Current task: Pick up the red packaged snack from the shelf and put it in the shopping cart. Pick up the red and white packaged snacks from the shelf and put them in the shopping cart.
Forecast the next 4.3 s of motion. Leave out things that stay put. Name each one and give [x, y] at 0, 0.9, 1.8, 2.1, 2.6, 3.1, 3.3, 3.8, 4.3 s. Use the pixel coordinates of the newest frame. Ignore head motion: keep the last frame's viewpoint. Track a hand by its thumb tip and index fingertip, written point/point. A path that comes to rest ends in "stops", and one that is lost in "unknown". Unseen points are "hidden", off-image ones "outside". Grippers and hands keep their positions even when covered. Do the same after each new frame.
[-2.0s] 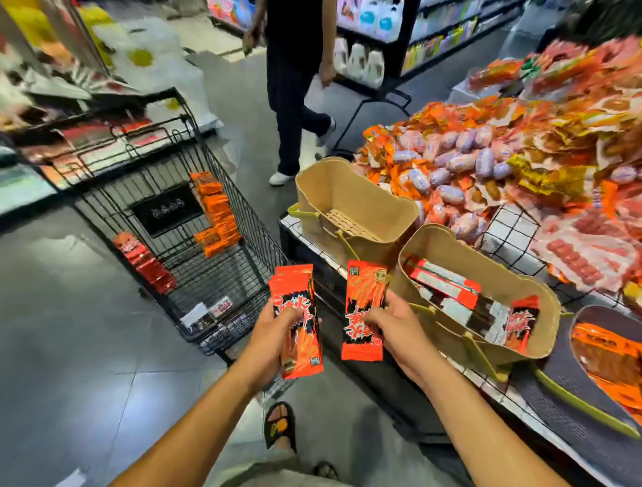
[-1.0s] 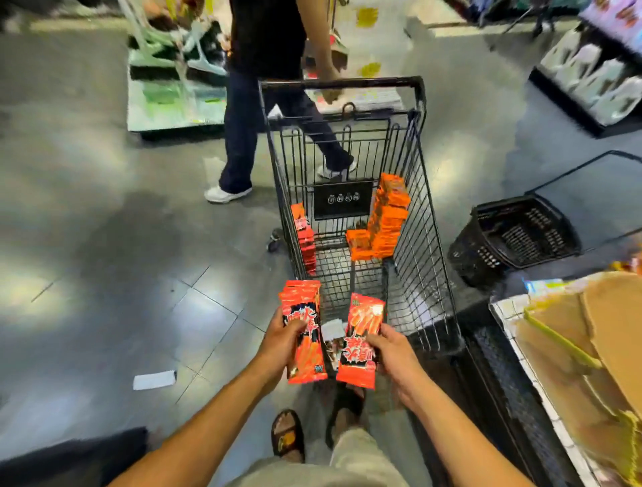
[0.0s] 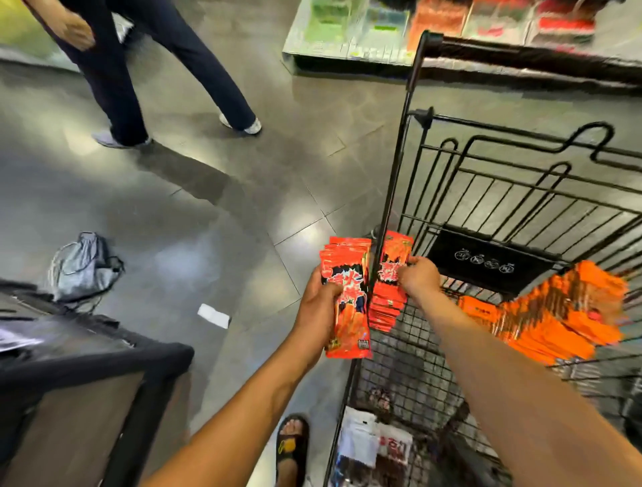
stack of red snack packets: [347, 297] [406, 255] [396, 257] [396, 257] [396, 257] [396, 257] [396, 257] hidden hidden
red snack packet: [392, 264] [392, 247] hidden hidden hidden hidden hidden hidden hidden
left hand: [337, 287]/[345, 267] [378, 275]/[369, 243] [352, 334]/[354, 296] [278, 456]/[297, 405] outside outside unknown
right hand: [401, 268]/[403, 267] [413, 249]/[418, 254] [398, 305]/[397, 298] [350, 450]/[358, 429] outside outside unknown

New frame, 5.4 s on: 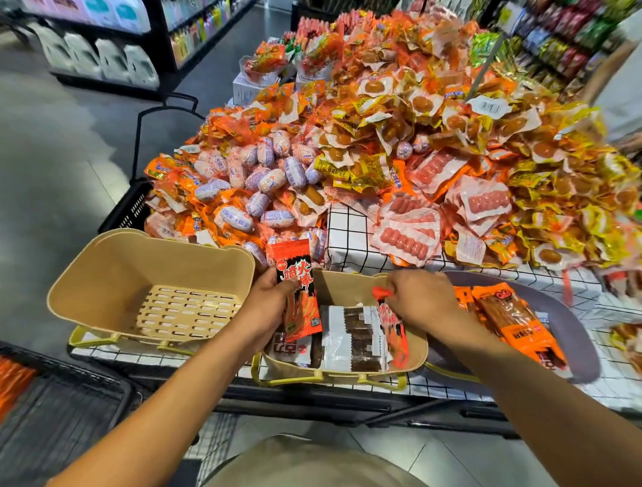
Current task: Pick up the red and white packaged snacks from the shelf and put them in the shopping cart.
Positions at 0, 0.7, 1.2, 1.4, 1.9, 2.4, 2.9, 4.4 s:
red snack packet: [297, 289] [293, 280] [287, 301] hidden hidden hidden hidden hidden
red snack packet: [392, 326] [346, 279] [297, 283] [269, 279] [263, 277] [257, 280] [174, 415] outside
white packets of brown snack sticks: [353, 336] [353, 336] [353, 336] [353, 336] [355, 292] [346, 328] [285, 348] outside
left hand: [296, 278]/[306, 267] [306, 258]/[304, 247] [304, 277]/[306, 265] [276, 271]/[278, 265] [267, 267]/[268, 256] [262, 274]/[262, 260] [175, 422]/[172, 407] outside
right hand: [391, 292]/[393, 292] [351, 247]/[352, 241] [321, 227]/[322, 233] [330, 312]/[336, 302] [345, 296]/[344, 289] [348, 329]/[347, 311] [277, 311]/[271, 289] outside

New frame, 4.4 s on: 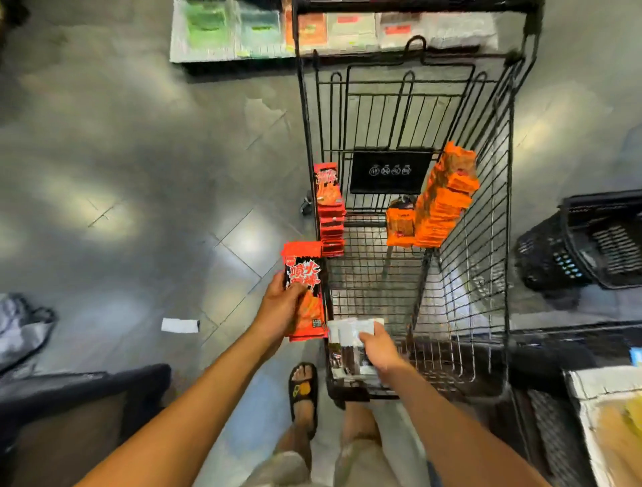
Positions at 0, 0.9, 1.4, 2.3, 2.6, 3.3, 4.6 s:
red snack packet: [305, 290] [325, 251] [344, 187] [326, 177] stops
left hand: [305, 286]/[308, 275] [321, 236]/[323, 228] [330, 218]/[316, 185] [328, 221]/[321, 192] [321, 264]/[323, 235] [416, 464]/[438, 433] unknown
right hand: [364, 336]/[370, 327] [338, 254]/[336, 250] [349, 184]/[349, 188] [341, 185]/[343, 184] [364, 260]/[361, 255] outside outside

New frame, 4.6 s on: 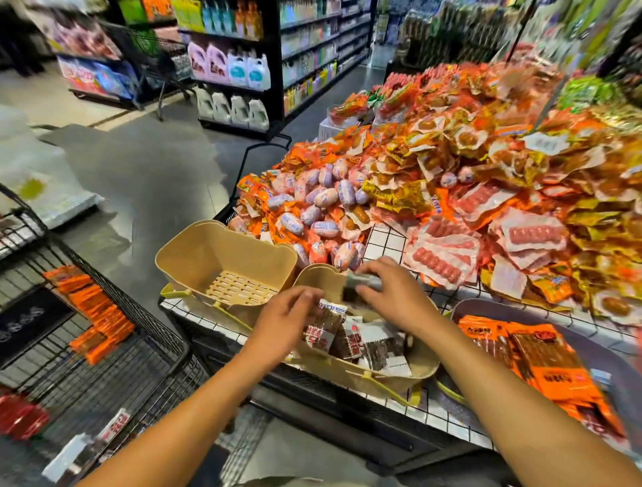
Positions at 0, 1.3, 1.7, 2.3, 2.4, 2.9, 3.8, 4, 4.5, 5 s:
bunch of red and white snack packets: [325, 323] [312, 284] [289, 291] [294, 296] [300, 294] [260, 314] [64, 411] outside outside outside
red and white snack packet: hidden hidden [333, 335] [323, 279] hidden hidden hidden hidden hidden hidden
red and white snack packet: hidden hidden hidden [333, 339] [333, 339] [326, 334] [146, 356] [90, 386] [73, 397] [111, 428]
left hand: [313, 287]/[325, 295] [300, 269]/[313, 275] [287, 284]/[289, 277] [286, 272]/[304, 274] [293, 270]/[308, 275] [258, 299]/[259, 294] [66, 392]/[75, 385] outside outside outside
right hand: [357, 287]/[354, 274] [325, 276]/[335, 291] [339, 347]/[336, 325] [327, 270]/[328, 274] [316, 280]/[315, 276] [330, 335]/[314, 311] [160, 355]/[156, 348] [105, 381]/[103, 380] [90, 392]/[85, 398] [124, 420]/[121, 424]

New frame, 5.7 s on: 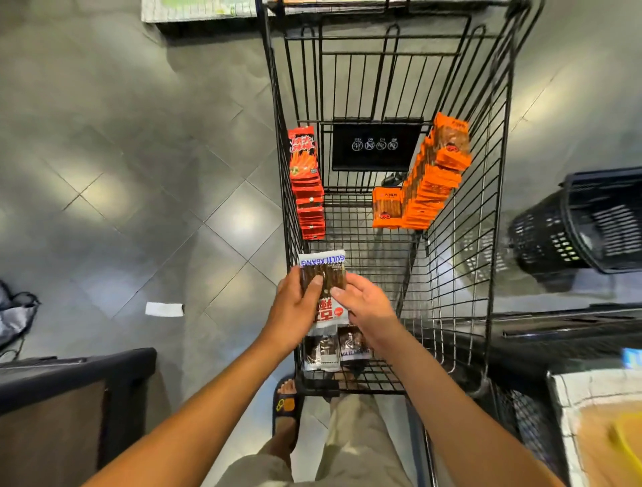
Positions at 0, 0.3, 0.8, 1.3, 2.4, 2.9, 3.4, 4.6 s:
bunch of red and white snack packets: [325, 289] [370, 311] [351, 333] stops
left hand: [318, 279]/[313, 262] [308, 296]/[296, 258] [304, 299]/[298, 263] [302, 347]/[303, 313] outside outside outside outside
right hand: [334, 293]/[334, 281] [374, 313]/[376, 306] [358, 332]/[361, 328] [365, 347]/[366, 343] outside outside outside unknown

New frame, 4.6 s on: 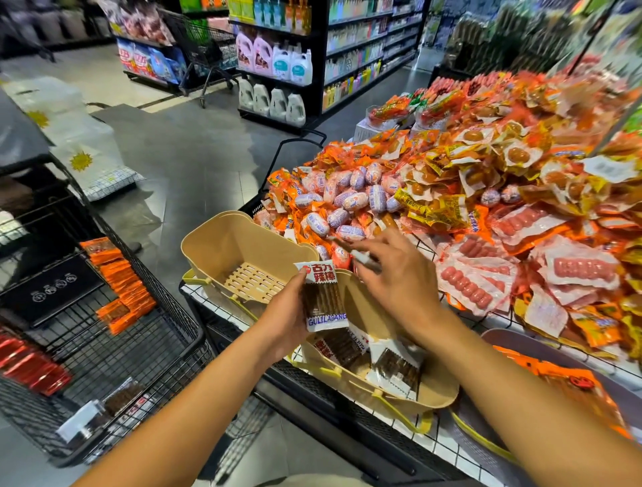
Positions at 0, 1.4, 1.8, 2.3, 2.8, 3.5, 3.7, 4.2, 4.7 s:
bunch of red and white snack packets: [322, 295] [315, 288] [288, 287] [263, 303] [205, 337] outside outside outside outside
red and white snack packet: [341, 346] [341, 346] [341, 346] [330, 340] [265, 302] [67, 388] [80, 373] [113, 388] [124, 402]
left hand: [306, 271]/[333, 279] [307, 273]/[320, 273] [291, 284]/[290, 284] [266, 301]/[265, 291] [205, 343]/[205, 327] [6, 438]/[4, 420] outside outside outside
right hand: [350, 270]/[352, 251] [329, 275]/[340, 273] [338, 267]/[329, 268] [334, 340]/[331, 322] [267, 306]/[263, 292] [79, 385]/[77, 381] [94, 366]/[86, 371] [122, 376]/[128, 372] [125, 394]/[136, 383]

